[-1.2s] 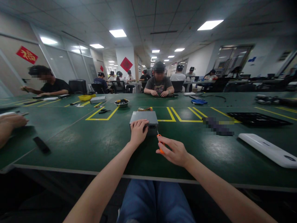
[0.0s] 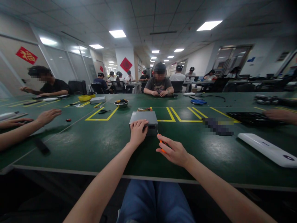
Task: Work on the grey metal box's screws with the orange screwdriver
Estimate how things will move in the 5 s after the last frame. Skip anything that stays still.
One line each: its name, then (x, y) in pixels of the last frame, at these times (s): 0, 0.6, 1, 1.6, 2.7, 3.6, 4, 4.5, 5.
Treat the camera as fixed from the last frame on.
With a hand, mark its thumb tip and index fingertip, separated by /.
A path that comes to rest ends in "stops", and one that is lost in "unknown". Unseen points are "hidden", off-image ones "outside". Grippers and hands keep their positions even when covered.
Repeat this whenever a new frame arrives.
orange and black screwdriver: (161, 143) (161, 142) (154, 144) (154, 144) (153, 142) (153, 147) (151, 146) (150, 146) (153, 147)
right hand: (159, 151)/(159, 147) (159, 150)/(160, 147) (154, 151)/(153, 148) (154, 150)/(154, 147) (150, 149)/(149, 142) (151, 156)/(151, 151) (151, 156)/(148, 151) (151, 160)/(145, 154) (153, 156)/(148, 154)

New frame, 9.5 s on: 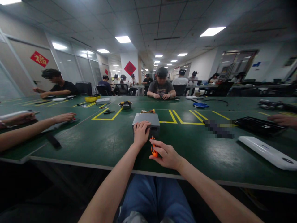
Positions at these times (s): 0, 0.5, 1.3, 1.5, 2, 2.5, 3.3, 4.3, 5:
orange and black screwdriver: (154, 146) (154, 147) (153, 148) (154, 147) (153, 147) (144, 143) (149, 148) (153, 146) (164, 144)
left hand: (148, 128)/(151, 125) (148, 128)/(151, 124) (148, 129)/(151, 125) (149, 129)/(151, 125) (151, 131)/(152, 130) (151, 131)/(151, 131) (149, 129)/(152, 124) stops
right hand: (152, 159)/(152, 151) (151, 160)/(152, 150) (150, 160)/(150, 149) (151, 160)/(149, 150) (150, 159)/(149, 147) (149, 157)/(144, 147) (153, 149)/(145, 148) (152, 148)/(150, 146) (162, 147)/(159, 142)

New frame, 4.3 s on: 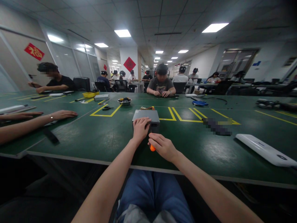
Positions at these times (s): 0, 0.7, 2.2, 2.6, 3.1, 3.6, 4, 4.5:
orange and black screwdriver: (152, 142) (163, 140) stops
right hand: (151, 143)/(149, 142) (161, 143)/(158, 138) (159, 147)/(156, 142) (159, 145)/(159, 140) (159, 146)/(160, 140) (159, 147)/(161, 140) (159, 148)/(158, 141) (158, 148)/(158, 142)

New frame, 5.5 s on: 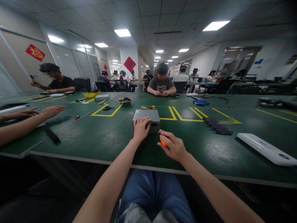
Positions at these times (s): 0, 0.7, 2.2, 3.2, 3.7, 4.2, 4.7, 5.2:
orange and black screwdriver: (162, 139) (163, 139) (164, 149) (157, 149) stops
left hand: (149, 124)/(152, 120) (139, 119)/(135, 115) (151, 127)/(150, 122) stops
right hand: (160, 144)/(159, 139) (161, 145)/(161, 139) (163, 143)/(164, 144) (158, 144)/(154, 144) (155, 142)/(156, 145) stops

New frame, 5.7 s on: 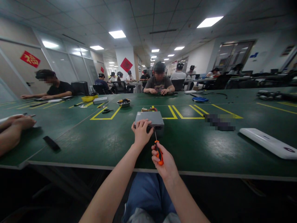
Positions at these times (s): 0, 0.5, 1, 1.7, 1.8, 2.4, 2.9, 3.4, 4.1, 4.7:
orange and black screwdriver: (158, 151) (158, 151) (157, 151) (158, 151) (158, 151) (157, 151) (166, 151) stops
right hand: (157, 144)/(157, 145) (157, 143)/(156, 145) (157, 143)/(154, 144) (157, 143)/(156, 145) (157, 143)/(156, 145) (157, 143)/(155, 144) (164, 143)/(163, 145) (164, 143)/(163, 145) (164, 143)/(163, 145) (164, 143)/(161, 143)

